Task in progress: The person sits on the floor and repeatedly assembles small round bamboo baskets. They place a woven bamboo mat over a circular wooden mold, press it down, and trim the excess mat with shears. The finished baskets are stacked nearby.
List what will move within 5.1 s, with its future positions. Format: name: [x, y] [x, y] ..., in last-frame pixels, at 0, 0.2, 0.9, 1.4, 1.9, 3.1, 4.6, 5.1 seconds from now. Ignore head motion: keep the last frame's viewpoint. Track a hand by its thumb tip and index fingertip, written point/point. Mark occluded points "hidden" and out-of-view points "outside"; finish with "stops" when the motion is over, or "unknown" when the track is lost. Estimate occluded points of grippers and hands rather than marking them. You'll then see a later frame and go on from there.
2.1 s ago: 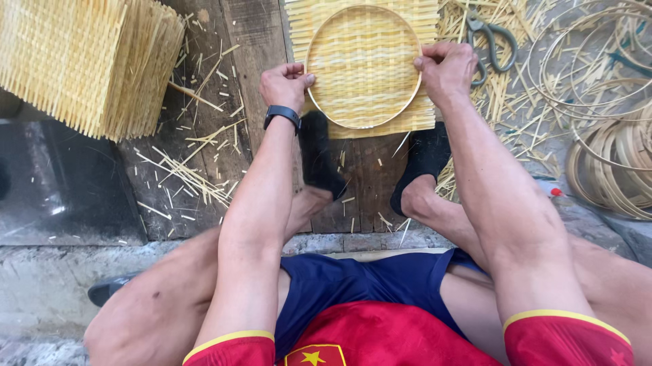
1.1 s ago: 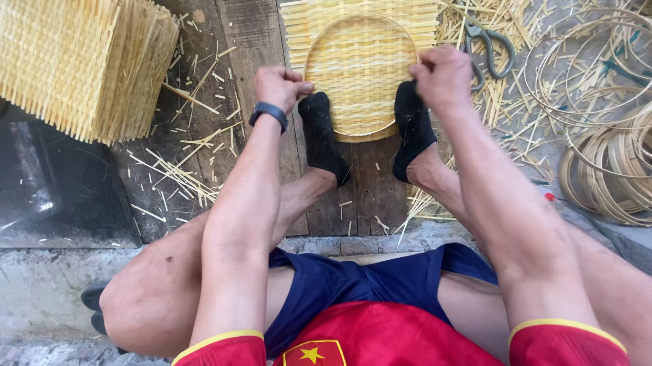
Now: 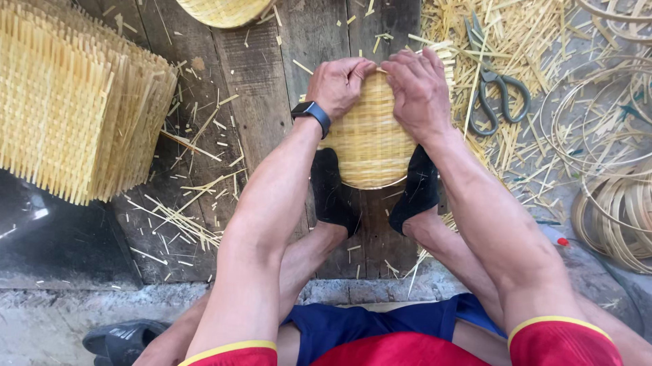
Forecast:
woven bamboo mat (basket body): [373, 127] [375, 125] [375, 136] [373, 135] [409, 135] [367, 135] [379, 145] [384, 144]
thin bamboo hoop: [373, 128] [375, 124] [377, 133] [376, 134] [394, 132] [361, 136] [379, 146] [385, 146]
round wooden mold: hidden hidden hidden hidden [388, 117] [363, 134] [382, 144] [385, 145]
large metal shears: [491, 83] [491, 83] [491, 83] [491, 83] [491, 83] [465, 157] [442, 117] [446, 117]
left hand: [368, 61]/[372, 65] [371, 54]/[373, 56] [325, 102]/[317, 99] [330, 92]/[316, 90] [381, 151]/[390, 133] [387, 144]/[337, 103] [403, 162]/[368, 109] [392, 168]/[383, 112]
right hand: [390, 74]/[389, 59] [394, 63]/[391, 69] [332, 93]/[351, 85] [349, 66]/[360, 61] [574, 174]/[580, 172] [455, 173]/[475, 169] [468, 119]/[477, 121] [461, 119]/[476, 116]

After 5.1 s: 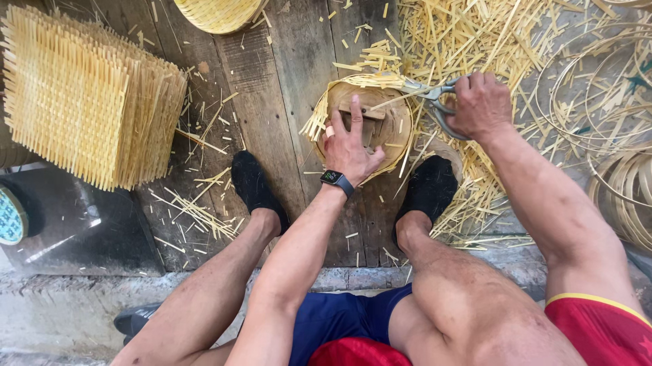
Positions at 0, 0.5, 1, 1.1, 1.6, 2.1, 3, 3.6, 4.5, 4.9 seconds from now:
woven bamboo mat (basket body): [361, 126] [366, 129] [361, 129] [358, 128] [362, 133] [360, 127] [362, 134] [352, 136] [375, 134] [376, 134]
thin bamboo hoop: [365, 128] [368, 134] [364, 131] [361, 131] [364, 136] [363, 133] [362, 135] [353, 137] [375, 134] [376, 134]
round wooden mold: [365, 127] [370, 132] [365, 131] [362, 130] [366, 136] [364, 132] [364, 134] [354, 137] [374, 138] [374, 139]
large metal shears: [434, 97] [418, 93] [419, 96] [421, 94] [427, 97] [416, 99] [414, 92] [416, 100] [485, 66] [485, 66]
left hand: [376, 150]/[355, 94] [363, 165]/[379, 105] [388, 146]/[360, 107] [384, 149]/[362, 109] [373, 169]/[381, 128] [388, 145]/[348, 103] [366, 168]/[385, 113] [373, 165]/[372, 119] [373, 85]/[372, 79] [372, 84]/[371, 81]
right hand: [450, 97]/[466, 92] [436, 100]/[460, 89] [431, 103]/[455, 90] [439, 101]/[461, 94] [441, 99]/[460, 91] [434, 108]/[455, 86] [433, 102]/[452, 82] [440, 98]/[456, 94] [410, 117]/[416, 113] [410, 116]/[419, 111]

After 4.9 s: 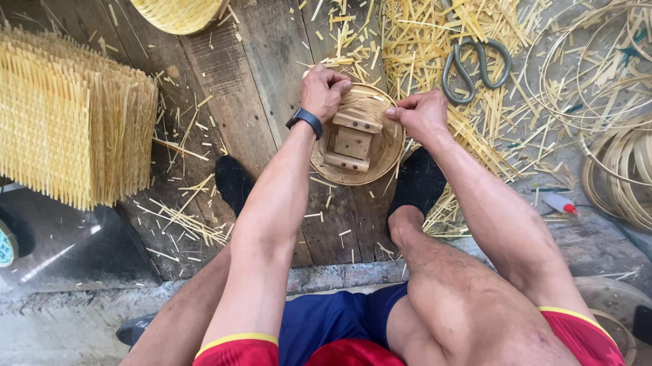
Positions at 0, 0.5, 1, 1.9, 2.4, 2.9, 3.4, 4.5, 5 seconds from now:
woven bamboo mat (basket body): [357, 134] [350, 146] [346, 123] [331, 118] [310, 118] [302, 88] outside outside outside
thin bamboo hoop: [357, 134] [350, 146] [346, 123] [336, 124] [310, 118] [302, 88] outside outside outside
round wooden mold: [354, 139] [353, 147] [348, 121] [358, 124] [433, 95] [458, 91] [460, 93] [330, 99] [330, 94]
left hand: [347, 83]/[346, 79] [310, 142]/[306, 138] [331, 163]/[337, 160] [318, 139]/[311, 114] [261, 97]/[268, 110] [337, 139]/[339, 119] [210, 38]/[216, 21] [259, 98]/[249, 86] [99, 138]/[91, 138]
right hand: [389, 113]/[398, 106] [392, 143]/[395, 138] [385, 144]/[383, 151] [354, 138]/[361, 122] [432, 111]/[467, 82] [441, 113]/[500, 63] [444, 113]/[501, 65] [367, 107]/[362, 94] [400, 121]/[395, 121]

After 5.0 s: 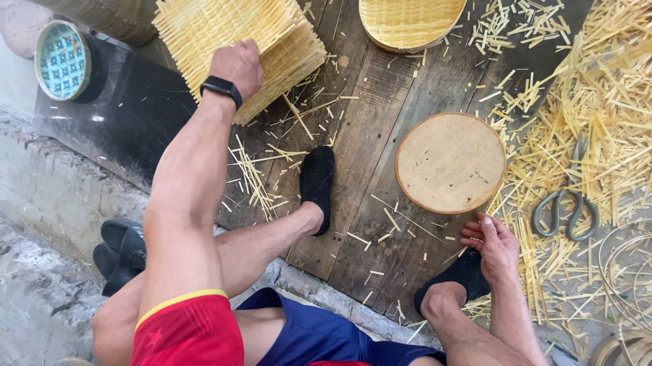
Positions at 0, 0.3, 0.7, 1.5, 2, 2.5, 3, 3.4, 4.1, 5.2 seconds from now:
woven bamboo mat (basket body): [230, 35] [248, 48] [253, 61] [453, 168] [459, 164] [453, 171] stops
thin bamboo hoop: hidden hidden hidden hidden hidden outside [528, 233] [510, 241] [475, 189] [443, 163]
left hand: [255, 60]/[247, 56] [281, 93]/[276, 80] [216, 20]/[220, 12] [390, 150]/[384, 139] [397, 151]/[389, 136] [389, 123]/[373, 100] [546, 155]/[551, 149] [459, 155]/[445, 178] [407, 128]/[408, 151] [393, 145]/[391, 136]
right hand: [486, 218]/[477, 215] [487, 217]/[477, 214] [492, 217]/[484, 214] [488, 194]/[495, 188] [520, 203]/[538, 198] outside [634, 351]/[630, 323] [645, 237]/[594, 240] [583, 202]/[542, 207] [495, 182]/[502, 175]

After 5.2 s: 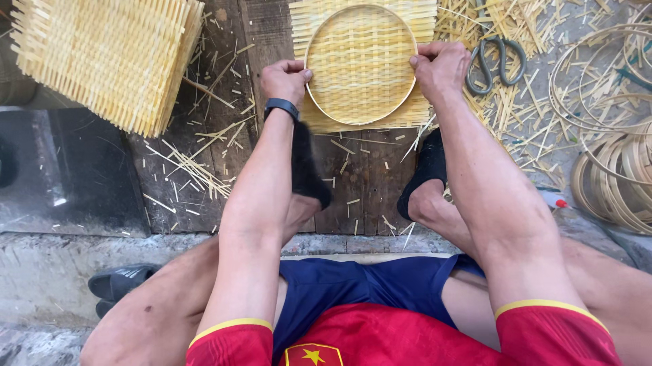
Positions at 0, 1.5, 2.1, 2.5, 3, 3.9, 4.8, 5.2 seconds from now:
large metal shears: [490, 47] [490, 47] [490, 47] [490, 47] [490, 47] [490, 47] [487, 103] [481, 102]
woven bamboo mat (basket body): [363, 63] [384, 50] [367, 76] [368, 74] [368, 83] [376, 76] [390, 78] [375, 70]
thin bamboo hoop: [362, 65] [375, 66] [370, 72] [370, 72] [373, 79] [376, 77] [388, 81] [378, 74]
left hand: [308, 72]/[302, 64] [370, 7]/[366, 4] [373, 1]/[371, 6] [369, 4]/[363, 7] [321, 50]/[318, 56] [336, 41]/[335, 33] [387, 123]/[394, 49] [396, 98]/[369, 41]
right hand: [417, 58]/[420, 48] [352, 125]/[346, 80] [397, 12]/[393, 8] outside/[390, 15] [324, 30]/[353, 31] [615, 53]/[635, 44] [467, 124]/[478, 123] [463, 123]/[474, 123]

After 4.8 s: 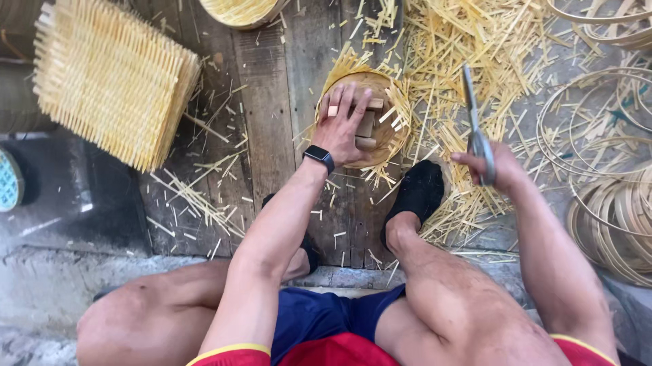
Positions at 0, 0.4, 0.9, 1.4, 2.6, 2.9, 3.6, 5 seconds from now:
round wooden mold: [363, 119] [356, 112] [357, 113] [353, 102] [379, 110] [381, 110] [380, 118] [374, 125]
large metal shears: [477, 136] [460, 139] [433, 127] [436, 145] [440, 133] [446, 122] [443, 111] [430, 105]
woven bamboo mat (basket body): [365, 116] [353, 107] [355, 109] [348, 101] [375, 109] [377, 109] [378, 115] [372, 122]
thin bamboo hoop: [363, 119] [356, 112] [357, 113] [355, 103] [379, 110] [381, 110] [380, 118] [373, 125]
left hand: [369, 155]/[367, 91] [379, 131]/[348, 82] [382, 136]/[349, 84] [446, 107]/[427, 73] [404, 116]/[343, 90] [404, 127]/[353, 86] [390, 150]/[387, 86] [353, 150]/[397, 113]
right hand: [455, 156]/[470, 155] [440, 159]/[455, 158] [412, 144]/[425, 156] [426, 162]/[439, 161] [446, 149]/[463, 145] [454, 134]/[472, 133] [459, 115]/[476, 114] [448, 115]/[468, 106]

